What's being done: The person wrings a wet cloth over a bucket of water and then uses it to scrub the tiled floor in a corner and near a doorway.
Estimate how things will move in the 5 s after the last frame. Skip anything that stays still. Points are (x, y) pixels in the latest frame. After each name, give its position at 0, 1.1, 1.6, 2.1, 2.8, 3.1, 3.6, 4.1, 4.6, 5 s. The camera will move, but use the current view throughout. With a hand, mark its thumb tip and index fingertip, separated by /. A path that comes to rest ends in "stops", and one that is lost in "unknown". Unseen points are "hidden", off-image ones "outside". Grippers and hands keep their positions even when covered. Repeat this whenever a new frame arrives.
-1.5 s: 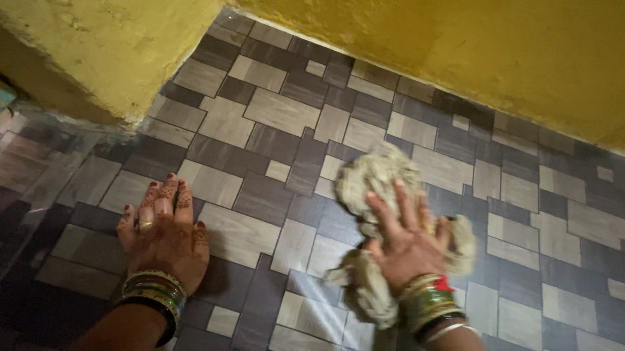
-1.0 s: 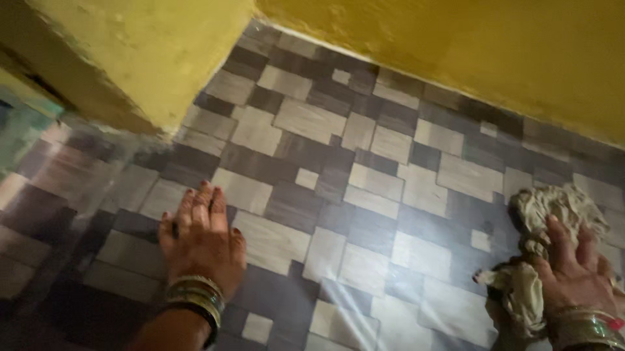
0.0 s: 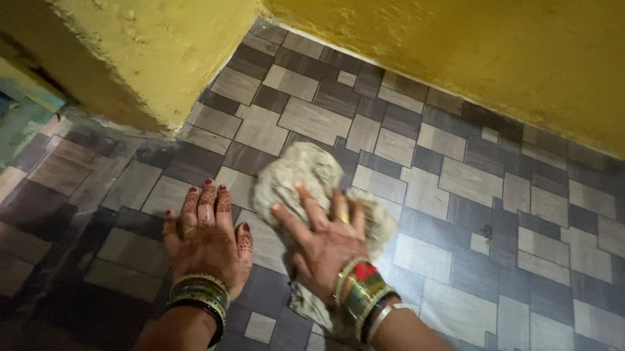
crumpled beige cloth: (314, 224) (280, 105) (289, 94) (292, 93) (292, 93) (293, 86) (283, 89) (256, 130) (275, 154) (326, 155)
left hand: (243, 228)/(221, 183) (243, 231)/(217, 188) (245, 237)/(218, 191) (244, 232)/(218, 184) (259, 171)/(223, 151) (336, 71)/(294, 37) (325, 82)/(296, 63) (288, 127)/(266, 103) (313, 157)/(294, 125) (375, 162)/(357, 125)
right hand: (293, 257)/(274, 199) (266, 113)/(247, 73) (272, 92)/(258, 55) (396, 140)/(408, 112) stops

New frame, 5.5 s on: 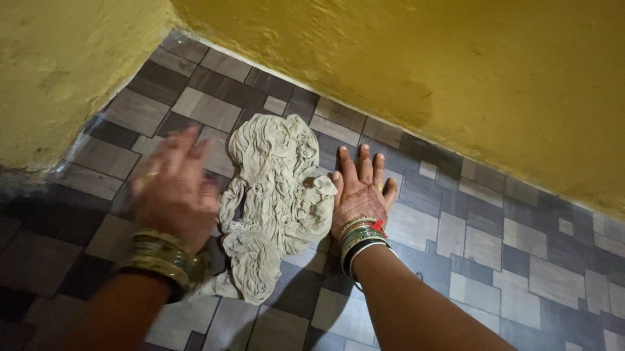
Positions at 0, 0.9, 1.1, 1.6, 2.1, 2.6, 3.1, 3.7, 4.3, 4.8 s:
crumpled beige cloth: (271, 200) (271, 200) (268, 193) (255, 165) (264, 158) (300, 168) (344, 185) (411, 208) (451, 226) (466, 243)
left hand: (211, 185)/(215, 146) (218, 192)/(188, 148) (214, 193)/(182, 145) (212, 202)/(181, 148) (212, 204)/(184, 150) (215, 198)/(184, 147) (218, 198)/(186, 149) (218, 197)/(186, 149) (213, 188)/(186, 148) (210, 187)/(185, 150)
right hand: (339, 176)/(344, 148) (301, 172)/(341, 132) (229, 170)/(254, 114) (221, 118)/(215, 83) (233, 140)/(232, 89) (287, 152)/(295, 99) (339, 167)/(350, 118) (399, 191)/(417, 149) (450, 209)/(467, 167) (470, 236)/(478, 200)

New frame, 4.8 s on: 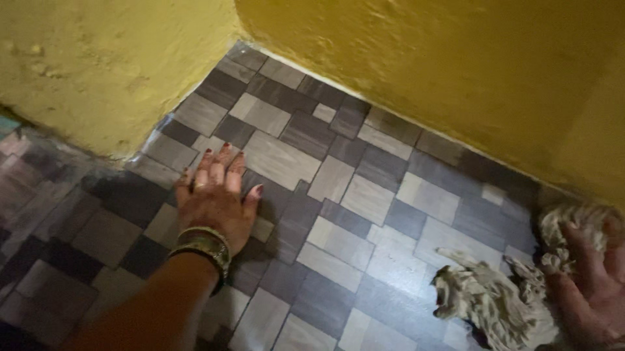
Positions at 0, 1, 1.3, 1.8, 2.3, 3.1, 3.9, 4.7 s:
crumpled beige cloth: (542, 288) (377, 296) (371, 296) (363, 303) (363, 308) (332, 323) outside outside
left hand: (258, 187)/(241, 149) (258, 186)/(239, 151) (258, 188)/(239, 150) (260, 214)/(234, 163) (204, 306)/(184, 250) (204, 307)/(185, 253) (204, 308)/(184, 259) (203, 326)/(184, 275)
right hand: (549, 280)/(564, 239) (326, 305)/(367, 224) (328, 296)/(353, 228) (328, 298)/(353, 239) (326, 302)/(351, 245) (264, 315)/(337, 258) outside/(297, 327) outside

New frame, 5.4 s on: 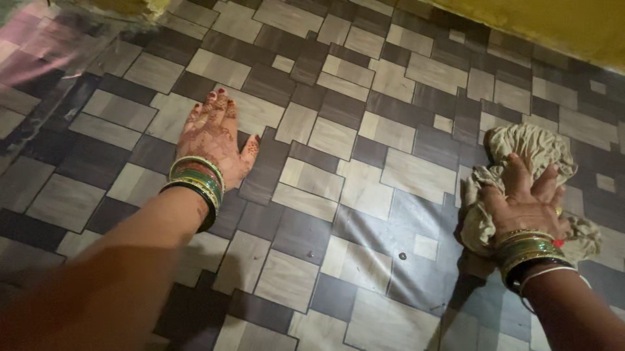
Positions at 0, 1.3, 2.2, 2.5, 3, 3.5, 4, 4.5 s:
crumpled beige cloth: (522, 197) (376, 180) (535, 267) (483, 264) (405, 218) (326, 159) (324, 157) (327, 154)
left hand: (254, 138)/(227, 98) (253, 138)/(226, 99) (241, 152)/(222, 115) (242, 153)/(222, 114) (240, 152)/(225, 116) (237, 151)/(227, 114) (247, 155)/(228, 115) (399, 182)/(386, 112)
right hand: (481, 190)/(515, 154) (333, 206)/(352, 151) (500, 284)/(509, 255) (436, 257)/(472, 221) (355, 213)/(395, 177) (271, 159)/(313, 117) (416, 166)/(427, 140) (405, 172)/(428, 150)

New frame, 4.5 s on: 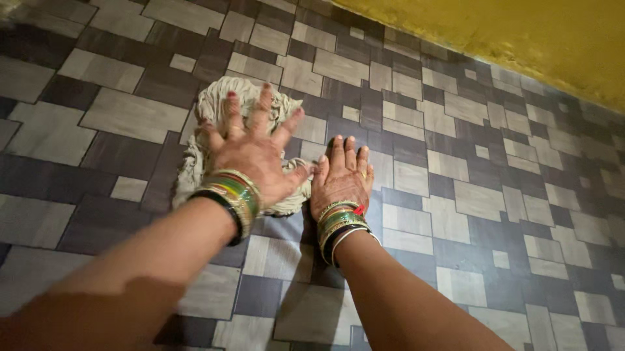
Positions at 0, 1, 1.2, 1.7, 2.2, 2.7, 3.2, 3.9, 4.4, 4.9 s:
crumpled beige cloth: (244, 148) (122, 148) (88, 156) (145, 205) (190, 192) (159, 140) (91, 93) outside (21, 165) (136, 204)
left hand: (310, 166)/(290, 101) (168, 150)/(165, 96) (136, 161)/(121, 105) (219, 220)/(189, 161) (241, 201)/(241, 145) (190, 121)/(190, 76) (126, 80)/(103, 33) (26, 92)/outside (61, 147)/(18, 86) (181, 222)/(144, 155)

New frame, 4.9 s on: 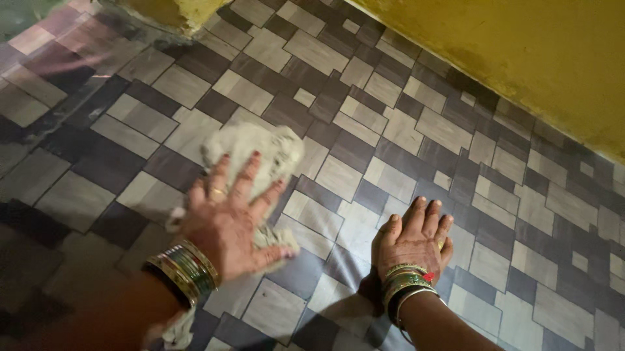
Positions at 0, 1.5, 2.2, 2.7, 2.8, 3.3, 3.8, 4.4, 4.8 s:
crumpled beige cloth: (239, 210) (130, 213) (116, 150) (109, 100) (111, 84) (119, 76) (137, 77) (166, 88) (156, 82)
left hand: (283, 249)/(267, 178) (154, 227)/(158, 163) (146, 158)/(138, 102) (149, 77)/(115, 36) (150, 65)/(116, 30) (155, 52)/(130, 21) (183, 72)/(173, 40) (216, 92)/(201, 54) (202, 81)/(178, 43)
right hand: (396, 218)/(425, 199) (270, 158)/(292, 124) (245, 158)/(273, 120) (244, 156)/(273, 118) (244, 157)/(273, 118) (246, 157)/(276, 118) (243, 155)/(271, 115) (242, 159)/(270, 120) (245, 161)/(271, 120)

